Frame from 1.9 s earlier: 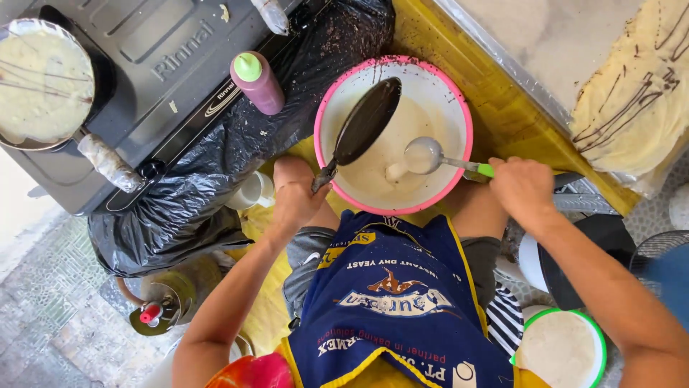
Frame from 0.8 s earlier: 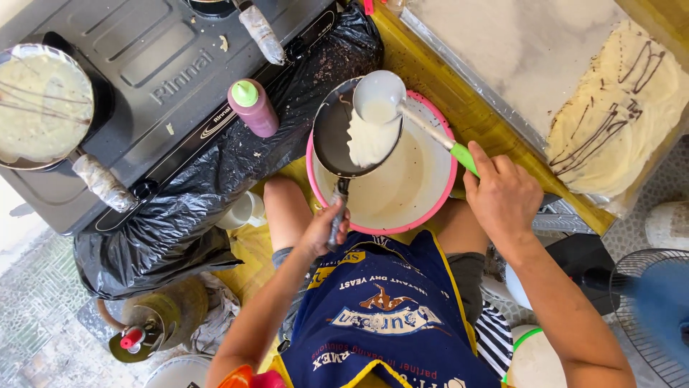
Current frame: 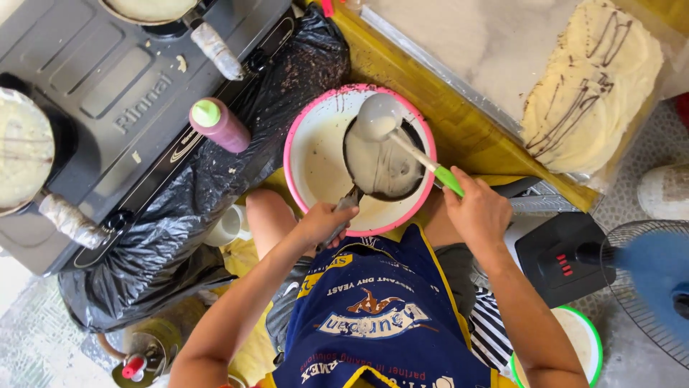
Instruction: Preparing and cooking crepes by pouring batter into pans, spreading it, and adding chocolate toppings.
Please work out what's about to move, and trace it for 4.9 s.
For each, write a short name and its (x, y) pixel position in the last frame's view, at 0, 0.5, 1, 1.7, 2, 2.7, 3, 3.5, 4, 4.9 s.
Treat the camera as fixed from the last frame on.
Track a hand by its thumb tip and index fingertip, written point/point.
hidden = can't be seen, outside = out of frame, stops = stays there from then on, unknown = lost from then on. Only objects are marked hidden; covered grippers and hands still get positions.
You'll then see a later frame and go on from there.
small black frying pan with wrapped handle: (384, 158) (368, 141) (363, 138) (355, 143) (339, 154) outside outside outside stops
small black frying pan with wrapped handle: (153, 6) (153, 6) (153, 6) (153, 6) outside outside (544, 56) (674, 29) outside (114, 187)
metal ladle with green handle: (407, 145) (435, 134) (403, 196) (416, 206) stops
chocolate squeeze bottle with green cap: (221, 126) (221, 126) (221, 126) (221, 126) (221, 126) (221, 126) (221, 126) (221, 126) (221, 126) (242, 129)
left hand: (354, 209)/(345, 225) (340, 206)/(330, 220) (307, 199)/(292, 207) (315, 201)/(304, 206) (328, 207)/(328, 222) (213, 29)/(235, 46) (214, 28)/(240, 36) (353, 173)/(378, 190) (395, 174)/(399, 176) (211, 284)/(216, 287)
right hand: (449, 191)/(456, 169) (472, 183)/(483, 164) (432, 209)/(428, 205) (378, 135)/(379, 125) (217, 25)/(215, 48) (482, 115)/(455, 104) (558, 171)/(529, 152) (627, 138)/(672, 110) (628, 101)/(658, 79) (226, 142)/(245, 108)

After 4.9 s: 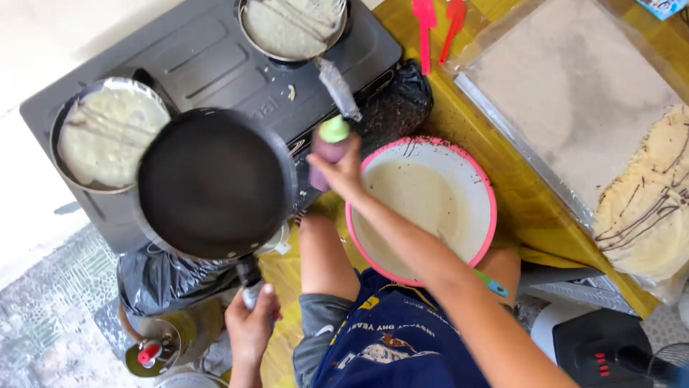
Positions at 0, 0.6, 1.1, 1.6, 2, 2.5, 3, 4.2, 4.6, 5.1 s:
small black frying pan with wrapped handle: (215, 183) (453, 216) (444, 191) (142, 179) (380, 164) (403, 185) (415, 171) (459, 202) (458, 191) (454, 181)
metal ladle with green handle: (487, 280) (487, 280) (487, 280) (487, 280) (454, 240) (480, 232) (458, 192) (485, 201) (505, 204) (479, 217)
chocolate squeeze bottle with green cap: (328, 153) (507, 241) (529, 228) (309, 134) (310, 141) stops
left hand: (269, 291)/(272, 294) (416, 277)/(406, 286) (403, 262)/(397, 274) (259, 280)/(257, 278) (361, 260)/(345, 267) (365, 233)/(342, 233) (378, 214)/(371, 231) (416, 241)/(403, 254) (405, 249)/(395, 261) (409, 240)/(402, 254)
right hand: (315, 163)/(338, 136) (485, 251)/(508, 220) (498, 221)/(530, 202) (298, 156)/(318, 116) (468, 241)/(472, 243) (534, 259)/(536, 250) (519, 242)/(515, 221) (521, 252)/(532, 233) (539, 264)/(554, 248) (523, 271)/(536, 254)

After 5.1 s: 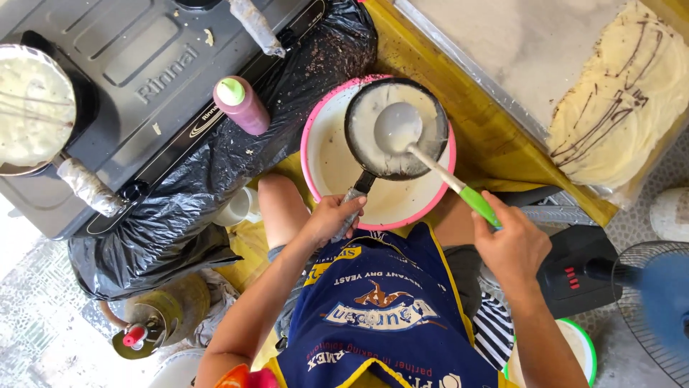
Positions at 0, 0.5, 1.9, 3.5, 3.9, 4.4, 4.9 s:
small black frying pan with wrapped handle: (396, 128) (377, 126) (372, 115) hidden hidden (23, 121) (23, 121)
small black frying pan with wrapped handle: (26, 110) (26, 110) outside (670, 65) (643, 15) (172, 151) (250, 167)
metal ladle with green handle: (433, 165) (426, 180) (434, 210) stops
chocolate squeeze bottle with green cap: (242, 106) (242, 106) (242, 106) (242, 106) (242, 106) (242, 106) (345, 139)
left hand: (363, 198)/(359, 214) (331, 199)/(308, 203) (304, 180)/(304, 177) (222, 235)/(255, 247) (355, 207)/(357, 203) (266, 265)/(258, 254) (286, 253)/(283, 270)
right hand: (477, 212)/(488, 193) (460, 210)/(464, 198) (30, 168)/(49, 182) (635, 156)/(676, 132) (590, 114)/(584, 110) (305, 153)/(318, 128) (327, 166)/(343, 118)

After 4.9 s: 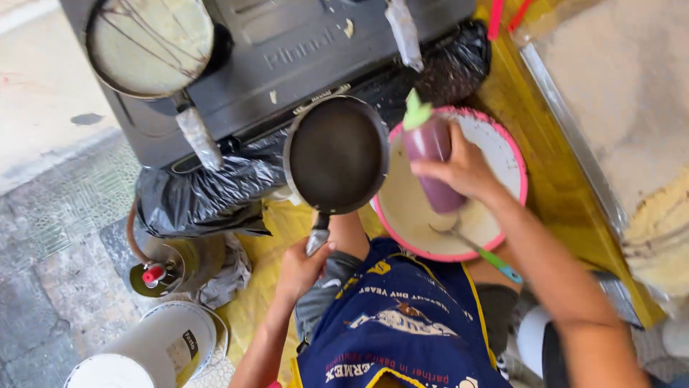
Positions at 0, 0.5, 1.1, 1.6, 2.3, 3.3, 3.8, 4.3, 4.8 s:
small black frying pan with wrapped handle: (336, 154) (462, 198) (331, 126) (347, 133) (446, 172) (446, 157) (487, 195) (490, 197) (467, 183)
metal ladle with green handle: (474, 248) (474, 248) (474, 248) (474, 248) (503, 227) (507, 176) (505, 194) (528, 203) (510, 214)
chocolate squeeze bottle with green cap: (433, 156) (517, 264) (444, 129) (392, 119) (331, 106) stops
left hand: (336, 247)/(327, 261) (415, 259)/(402, 264) (323, 238)/(320, 245) (328, 251)/(321, 241) (372, 210)/(349, 205) (394, 220)/(393, 236) (431, 219)/(417, 236) (415, 249)/(399, 254) (397, 231)/(376, 225)
right hand: (408, 177)/(435, 136) (491, 263)/(507, 227) (424, 146)/(446, 114) (400, 182)/(412, 160) (555, 269)/(553, 256) (565, 248)/(563, 223) (547, 265)/(555, 243) (554, 274)/(567, 257) (535, 269)/(544, 254)

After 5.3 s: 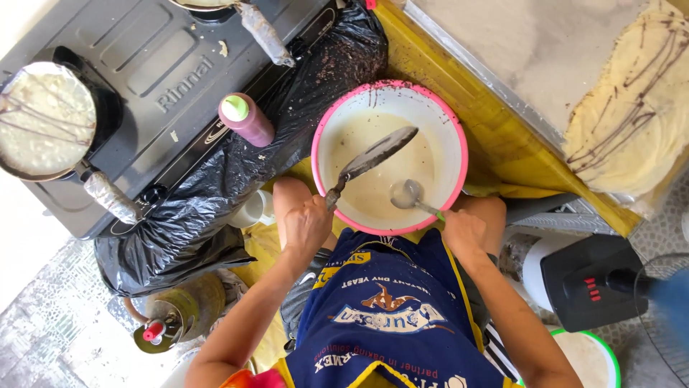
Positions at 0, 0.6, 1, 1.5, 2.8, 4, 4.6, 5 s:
small black frying pan with wrapped handle: (210, 3) (210, 3) outside (528, 17) outside (373, 161) (356, 134) (39, 130)
small black frying pan with wrapped handle: (379, 152) (367, 149) (305, 39) outside outside stops
chocolate squeeze bottle with green cap: (247, 120) (247, 120) (247, 120) (247, 120) (247, 120) (431, 178) (457, 159) (273, 113)
left hand: (331, 204)/(317, 207) (344, 207)/(329, 215) (312, 120)/(319, 137) (250, 7)/(263, 17) (458, 191)/(448, 185) (352, 237)/(347, 251) (333, 228)/(334, 236) (187, 230)/(191, 227)
right hand: (450, 228)/(445, 216) (360, 91)/(358, 70) outside (558, 141)/(526, 125) (603, 118)/(623, 111) (410, 195)/(419, 154) (428, 166)/(446, 121) (265, 129)/(276, 85)

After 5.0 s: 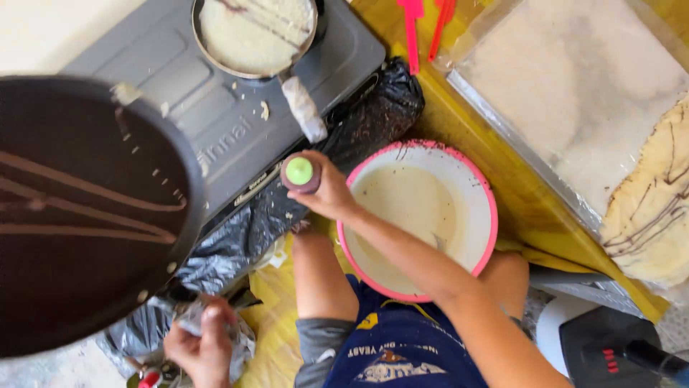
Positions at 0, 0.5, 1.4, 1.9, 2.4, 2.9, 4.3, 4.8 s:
small black frying pan with wrapped handle: (75, 210) (213, 143) (583, 347) outside (455, 193) (359, 221) (387, 200) (391, 186)
metal ladle with green handle: (441, 246) (441, 246) (441, 246) (441, 246) (441, 246) (441, 246) (449, 221) (452, 216)
red spatula: (441, 24) (433, 8) outside outside (536, 225) (434, 23) hidden hidden
left hand: (216, 307)/(219, 302) (295, 272)/(297, 266) (516, 356)/(495, 361) outside (415, 309)/(413, 316) (345, 316)/(345, 327) (361, 256)/(356, 273) (377, 269)/(383, 280)
right hand: (294, 195)/(309, 153) (423, 39)/(442, 13) outside outside (537, 255)/(542, 231) (440, 61)/(448, 39) (520, 284)/(511, 258) (530, 291)/(521, 266)

